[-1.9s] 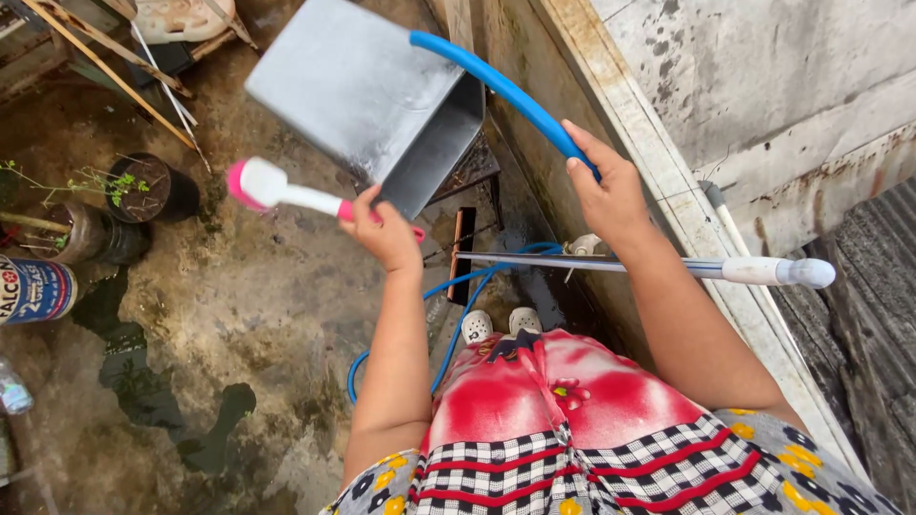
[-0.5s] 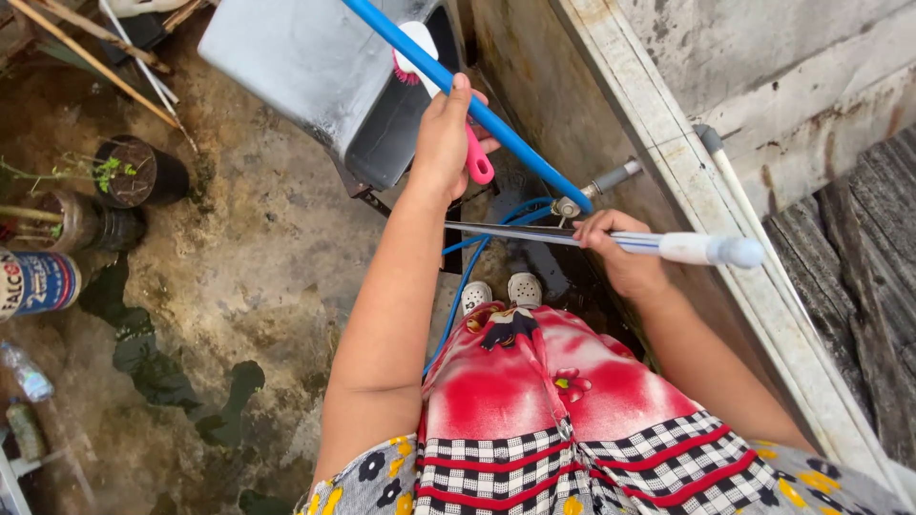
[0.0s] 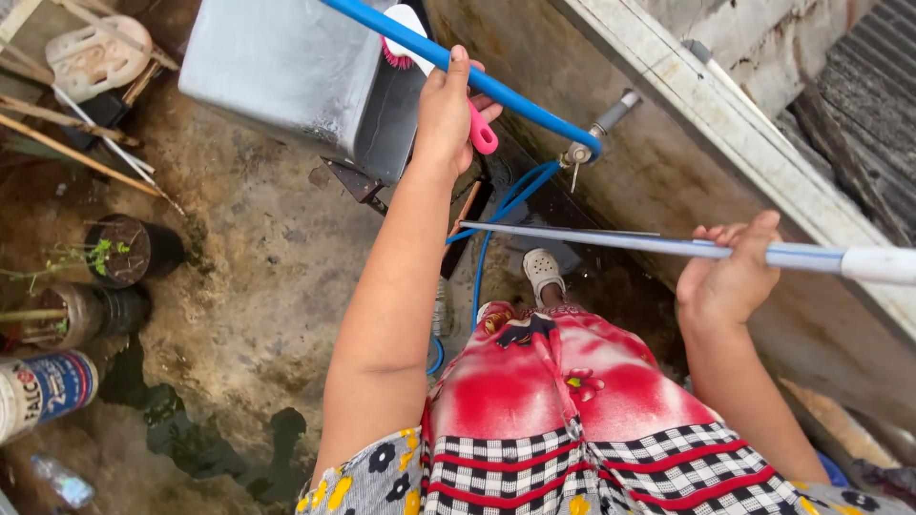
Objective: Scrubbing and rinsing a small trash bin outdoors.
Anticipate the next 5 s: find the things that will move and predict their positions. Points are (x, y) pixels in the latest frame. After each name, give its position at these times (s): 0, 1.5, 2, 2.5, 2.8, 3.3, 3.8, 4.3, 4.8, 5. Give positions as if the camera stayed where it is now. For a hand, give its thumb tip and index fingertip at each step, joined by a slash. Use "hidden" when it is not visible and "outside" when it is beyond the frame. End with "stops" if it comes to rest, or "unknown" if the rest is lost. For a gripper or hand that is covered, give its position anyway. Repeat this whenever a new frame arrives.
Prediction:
gray plastic trash bin: (303, 74) (303, 74) (303, 74) (303, 74) (303, 74) (303, 74) (303, 74) (307, 98) (326, 98) (326, 98)
pink and white scrub brush: (441, 83) (458, 84) (447, 73) (434, 83) (443, 86) (412, 149) (425, 179) (458, 179) (427, 107) (458, 82)
blue garden hose: (501, 94) (530, 106) (533, 98) (523, 105) (524, 108) (479, 155) (428, 178) (460, 169) (460, 108) (498, 83)
long-handled floor broom: (658, 246) hidden hidden hidden (822, 440) hidden hidden hidden hidden hidden
left hand: (457, 47)/(479, 67) (460, 48)/(485, 66) (450, 34)/(474, 53) (433, 45)/(459, 63) (441, 49)/(467, 64) (414, 124)/(437, 132) (443, 184)/(456, 187) (478, 186)/(492, 196) (447, 85)/(464, 96) (480, 61)/(493, 76)

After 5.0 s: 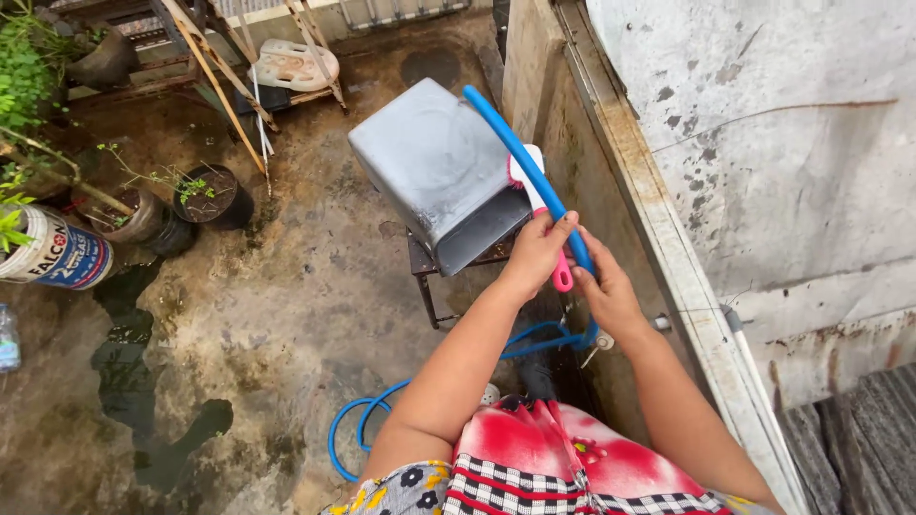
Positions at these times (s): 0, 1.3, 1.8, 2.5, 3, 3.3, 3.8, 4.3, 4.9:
gray plastic trash bin: (444, 172) (455, 182) (454, 174) (457, 176) (429, 183) (415, 193) (423, 187) (442, 139) (453, 143)
pink and white scrub brush: (544, 217) (390, 249) (405, 219) (407, 207) (344, 243) (345, 273) (339, 254) (363, 233) (400, 244)
blue garden hose: (572, 236) (560, 217) (621, 220) (641, 218) (633, 202) (578, 210) (586, 193) (628, 206) (554, 190)
left hand: (568, 214)/(572, 229) (419, 245)/(408, 229) (457, 233)/(428, 211) (441, 237)/(432, 215) (388, 255)/(377, 238) (382, 275)/(369, 263) (384, 263)/(372, 248) (400, 229)/(386, 219) (427, 237)/(415, 225)
right hand: (574, 272)/(580, 229) (546, 211)/(552, 178) (610, 227)/(619, 192) (625, 221)/(639, 178) (617, 202)/(623, 167) (556, 205)/(554, 173) (571, 188)/(574, 156) (614, 214)/(621, 175) (543, 194)/(544, 160)

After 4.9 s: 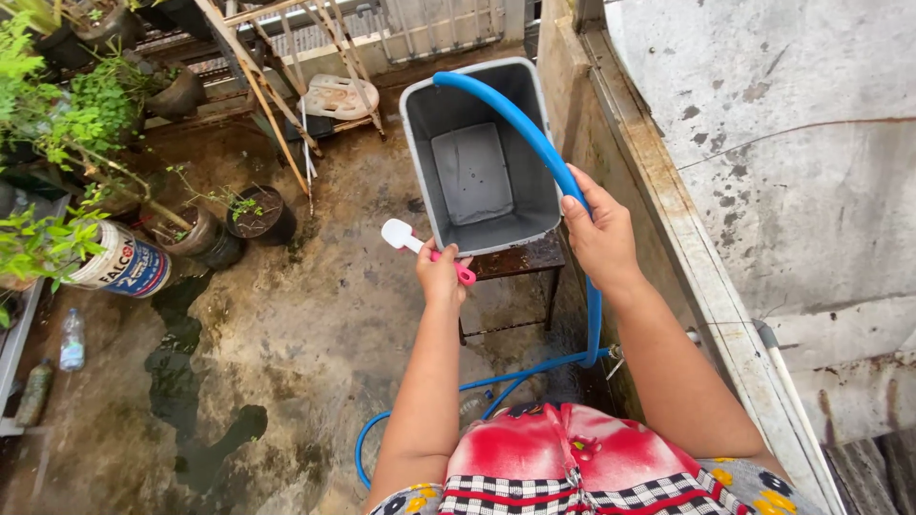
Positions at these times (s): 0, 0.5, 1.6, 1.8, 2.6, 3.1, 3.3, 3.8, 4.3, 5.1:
gray plastic trash bin: (479, 157) (481, 161) (494, 164) (499, 165) (486, 142) (487, 144) (481, 141) (485, 134) (478, 135) (475, 151)
pink and white scrub brush: (426, 252) (426, 256) (448, 266) (453, 268) (453, 249) (449, 251) (445, 249) (448, 245) (444, 245) (439, 254)
blue garden hose: (575, 197) (558, 216) (591, 209) (621, 209) (605, 273) (655, 247) (709, 241) (706, 270) (619, 332) (619, 332)
left hand: (452, 246)/(442, 235) (448, 244)/(441, 238) (466, 251)/(457, 244) (472, 254)/(460, 246) (473, 230)/(461, 226) (468, 233)/(457, 229) (465, 231)/(452, 226) (464, 230)/(454, 224) (458, 233)/(449, 226) (454, 238)/(445, 233)
right hand: (564, 201)/(565, 169) (550, 220)/(543, 194) (574, 208)/(584, 178) (607, 210)/(621, 178) (590, 276)/(590, 245) (642, 253)/(646, 221) (703, 239)/(696, 235) outside/(915, 232) (810, 290)/(842, 289) (627, 368)/(637, 354)

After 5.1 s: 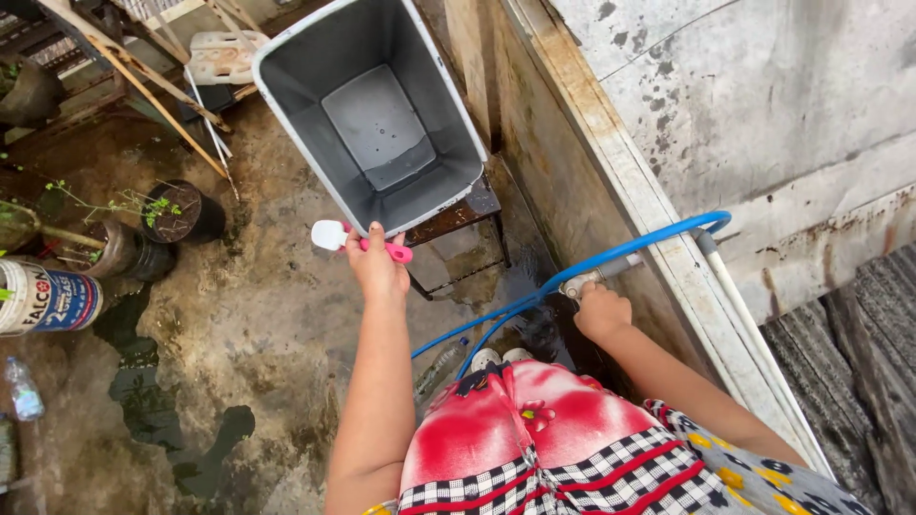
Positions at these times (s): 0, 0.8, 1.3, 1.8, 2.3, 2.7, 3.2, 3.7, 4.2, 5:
gray plastic trash bin: (369, 117) (390, 119) (400, 127) (407, 131) (414, 146) (433, 164) (436, 149) (423, 147) (438, 157) (428, 150)
pink and white scrub brush: (361, 243) (376, 250) (381, 255) (381, 267) (451, 276) (625, 204) (446, 209) (425, 203) (428, 202) (409, 191)
metal tap lever: (578, 296) (567, 290) (577, 272) stops
left hand: (372, 222)/(362, 217) (388, 229)/(376, 224) (393, 232)/(383, 229) (395, 234)/(389, 238) (390, 243)/(389, 252) (417, 258)/(408, 258) (438, 250)/(425, 253) (394, 215)/(346, 205) (356, 111)/(339, 100) (330, 100)/(336, 96)
right hand: (581, 309)/(589, 292) (578, 273)/(560, 287) (520, 273)/(511, 273) (413, 280)/(401, 262) (456, 276)/(452, 262) (703, 204)/(698, 205) (476, 220)/(469, 211) (450, 216)/(439, 209) (458, 213)/(449, 202) (424, 197)/(415, 187)

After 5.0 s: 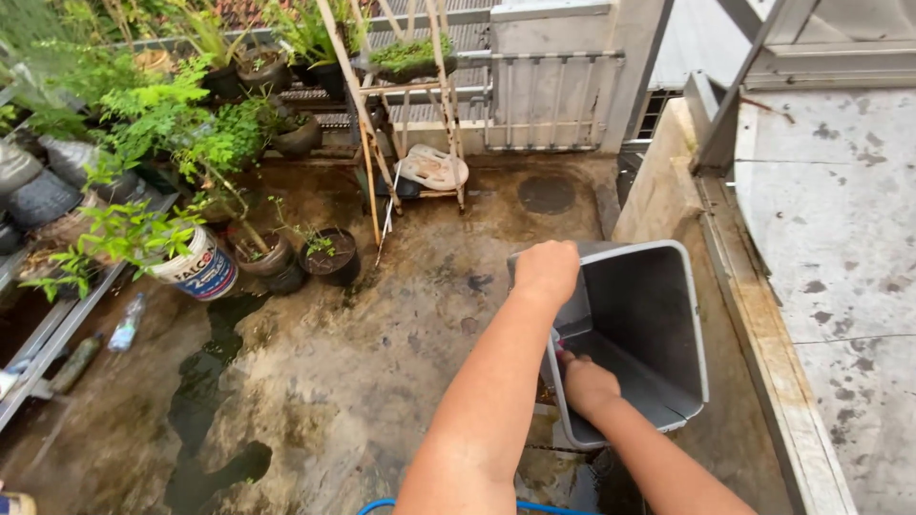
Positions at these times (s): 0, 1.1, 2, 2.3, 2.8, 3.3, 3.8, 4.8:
gray plastic trash bin: (627, 343) (624, 335) (616, 330) (618, 323) (617, 310) (619, 313) (615, 301) (615, 304)
pink and white scrub brush: (564, 356) (572, 380) (651, 405) (664, 427) (647, 427) (612, 354) (625, 381) (638, 403)
left hand: (562, 264)/(565, 262) (563, 263)/(566, 261) (572, 264)/(575, 264) (573, 257)/(576, 256) (569, 249)/(575, 248) (600, 265)/(585, 245) (594, 250)/(571, 237) (588, 248)/(575, 236)
right hand: (578, 370)/(569, 355) (601, 413)/(588, 391) (674, 447)/(668, 422) (698, 482)/(687, 441) (683, 483)/(677, 443) (626, 379)/(627, 357) (653, 418)/(652, 387) (677, 436)/(670, 406)

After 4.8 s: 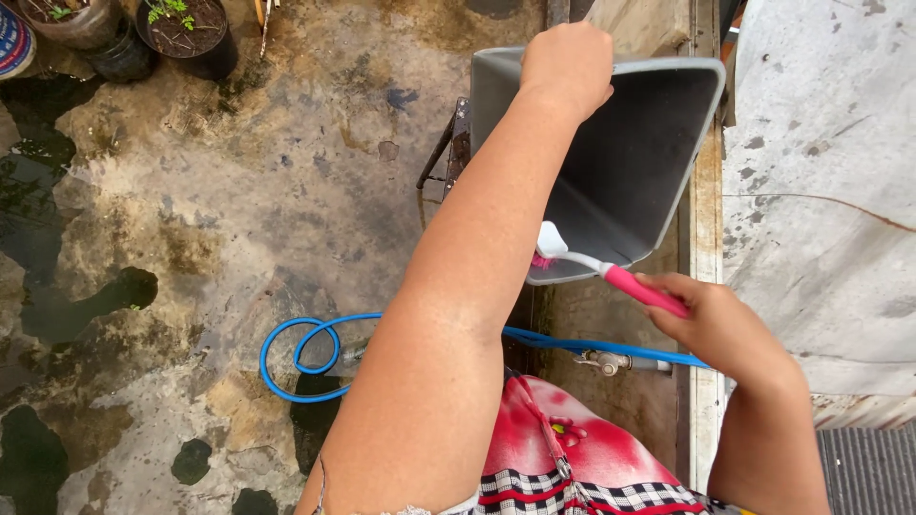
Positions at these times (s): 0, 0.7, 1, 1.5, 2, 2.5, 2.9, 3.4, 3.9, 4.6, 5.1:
pink and white scrub brush: (608, 272) (591, 245) (617, 243) (587, 221) (587, 192) (639, 254) (571, 195) (636, 268) (544, 197) (551, 208) (624, 249)
left hand: (598, 88)/(585, 68) (602, 85)/(585, 64) (607, 89)/(584, 67) (646, 96)/(596, 75) (660, 63)/(594, 79) (652, 72)/(583, 79) (647, 72)/(578, 82) (646, 66)/(575, 75) (650, 58)/(577, 70) stops
right hand: (642, 306)/(639, 277) (613, 277)/(612, 247) (646, 280)/(643, 252) (604, 253)/(607, 228) (604, 210)/(603, 205) (665, 284)/(664, 260) (583, 215)/(583, 200) (667, 303)/(660, 270) (559, 225)/(554, 200) (564, 230)/(560, 204) (658, 283)/(652, 253)

